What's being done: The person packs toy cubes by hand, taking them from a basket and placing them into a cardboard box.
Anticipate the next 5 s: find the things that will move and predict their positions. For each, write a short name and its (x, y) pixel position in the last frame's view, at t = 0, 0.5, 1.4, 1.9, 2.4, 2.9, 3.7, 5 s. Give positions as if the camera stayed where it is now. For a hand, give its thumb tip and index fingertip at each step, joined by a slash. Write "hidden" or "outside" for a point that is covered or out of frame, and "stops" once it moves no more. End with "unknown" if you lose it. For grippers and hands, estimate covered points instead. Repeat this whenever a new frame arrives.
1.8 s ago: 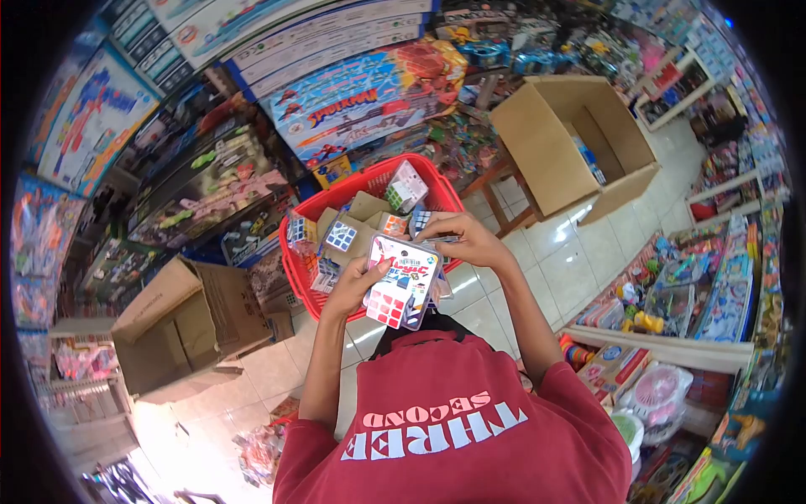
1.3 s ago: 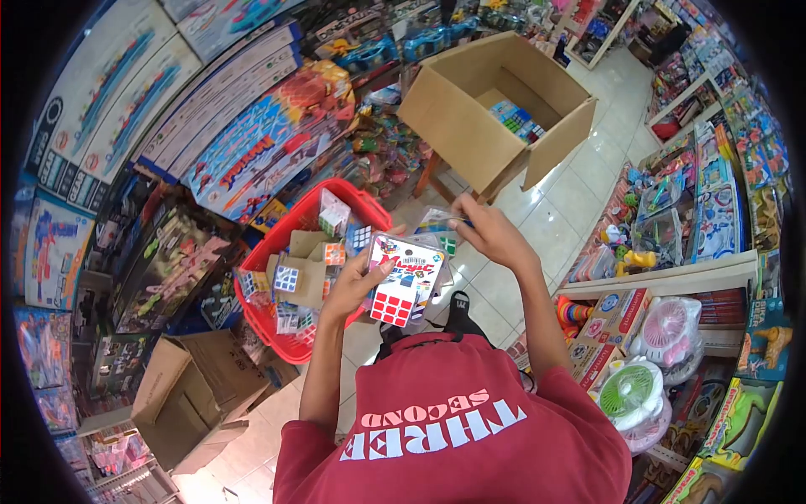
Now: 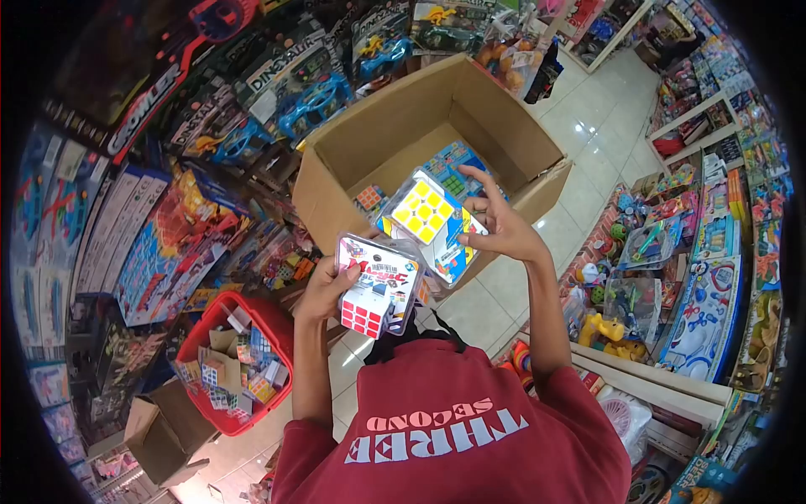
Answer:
red-faced puzzle cube in white blister pack: (374, 287) (392, 211) (345, 170) (346, 170) (347, 169) (348, 168) (350, 168) (356, 163)
yellow-faced puzzle cube in blister pack: (433, 223) (438, 155) (391, 156) (398, 171) stops
green, orange and blue puzzle cube in blister pack: (422, 287) (403, 227) (375, 144) (375, 144) (376, 143) (378, 144) (382, 146) (386, 144)
left hand: (357, 270)/(371, 249) (378, 191)/(386, 196) (322, 163)/(327, 159) (321, 165)/(328, 161) (323, 163)/(329, 161) (325, 162)/(330, 159) (329, 160)/(332, 157) (334, 156)/(340, 155)
right hand: (464, 242)/(463, 171) (462, 156)/(442, 129) (405, 160)/(389, 142) (407, 167)/(396, 153) (403, 173)/(392, 163) (406, 175)/(394, 166) (408, 183)/(396, 158) (414, 182)/(397, 158)

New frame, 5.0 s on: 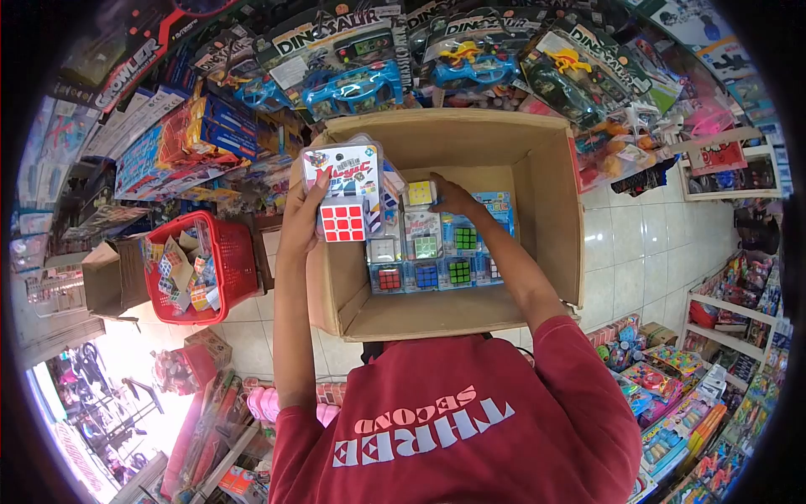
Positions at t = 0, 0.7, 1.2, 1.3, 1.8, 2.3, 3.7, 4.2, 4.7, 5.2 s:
red-faced puzzle cube in white blister pack: (344, 194) (352, 194) (362, 192) (366, 191) (412, 175) (383, 163) stops
green, orange and blue puzzle cube in blister pack: (390, 189) (396, 189) (405, 187) (409, 186) (457, 182) (467, 169) (395, 210) (397, 214) (375, 214) (376, 224)
left hand: (322, 177)/(335, 174) (333, 178)/(345, 174) (343, 176)/(355, 174) (348, 173)/(359, 174) (394, 150)/(407, 150) (366, 143)/(378, 140) (369, 140)/(377, 141) (370, 139)/(379, 143) stops
right hand: (431, 211)/(433, 175) (441, 212)/(442, 195) (433, 211)/(426, 177) (432, 201)/(427, 171) (453, 153)/(432, 166) (487, 161)/(472, 179) (404, 220)/(409, 195) (412, 229)/(413, 194) (368, 225)/(370, 191) (381, 241)/(377, 203)

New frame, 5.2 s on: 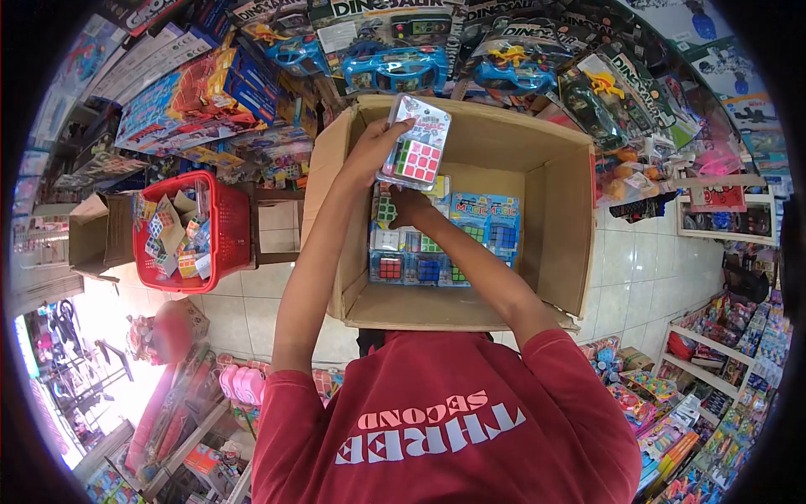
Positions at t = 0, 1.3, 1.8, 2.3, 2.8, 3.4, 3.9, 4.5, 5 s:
red-faced puzzle cube in white blister pack: (414, 145) (425, 175) (444, 173) (456, 200) (460, 214) (453, 216) (441, 210) (441, 211) (456, 206)
green, orange and blue puzzle cube in blister pack: (385, 210) (403, 213) (403, 213) (402, 209) (404, 209) (404, 210) (403, 210) (387, 211) (403, 209)
left hand: (411, 123)/(417, 131) (422, 148)/(427, 148) (433, 153)/(434, 158) (405, 197)/(397, 181) (393, 215)/(396, 191) (392, 208)/(396, 192) (395, 220)/(396, 189) (409, 236)/(417, 190) (391, 229)/(408, 192)
right hand: (391, 228)/(391, 189) (447, 200)/(438, 152) (449, 188)/(452, 150) (460, 216)/(465, 188) (477, 215)/(463, 209) (461, 216)/(449, 215) (456, 214)/(445, 198) (450, 225)/(447, 193) (474, 222)/(473, 189)

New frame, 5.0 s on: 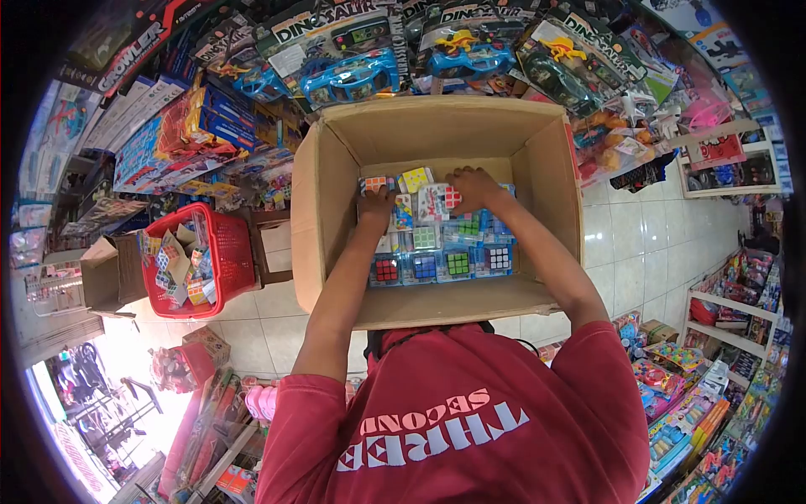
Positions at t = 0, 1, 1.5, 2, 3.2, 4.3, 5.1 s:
red-faced puzzle cube in white blister pack: (440, 200) (418, 210) (421, 211) (421, 211) (421, 211) (466, 183) (458, 180)
green, orange and blue puzzle cube in blister pack: (389, 212) (374, 213) (366, 214) (366, 213) (367, 213) (390, 213) (376, 214)
left hand: (381, 233)/(392, 194) (392, 231)/(397, 191) (394, 237)/(396, 190) (394, 236)/(397, 191) (395, 238)/(396, 187) (400, 212)/(389, 184) (415, 207)/(420, 176)
right hand: (459, 213)/(453, 181) (430, 220)/(425, 192) (412, 191)/(415, 169) (412, 184)/(420, 172) (441, 211)/(442, 183) (460, 175)/(481, 167) (441, 192)/(455, 166)

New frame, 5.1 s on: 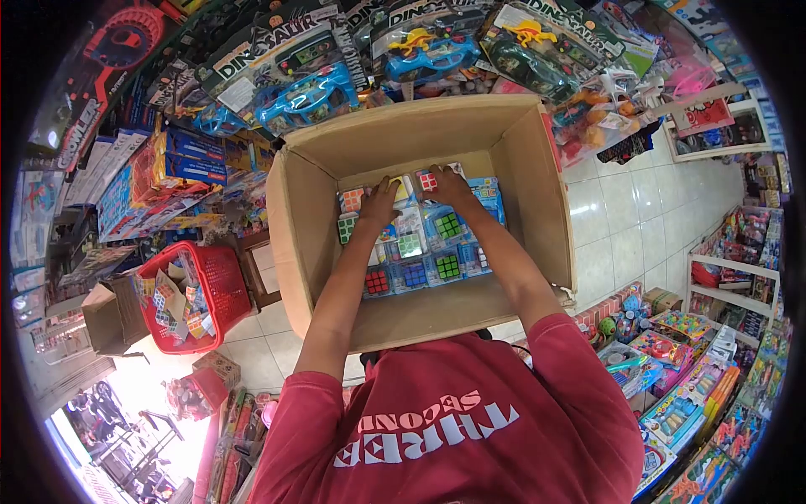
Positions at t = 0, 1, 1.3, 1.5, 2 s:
left hand: (396, 215)/(397, 184) (397, 215)/(398, 183) (396, 216)/(396, 183) (419, 213)/(412, 183) (437, 247)/(435, 222)
right hand: (421, 196)/(432, 168) (434, 237)/(447, 214) (439, 218)/(452, 219) (477, 213)/(488, 200) (469, 231)/(481, 204)

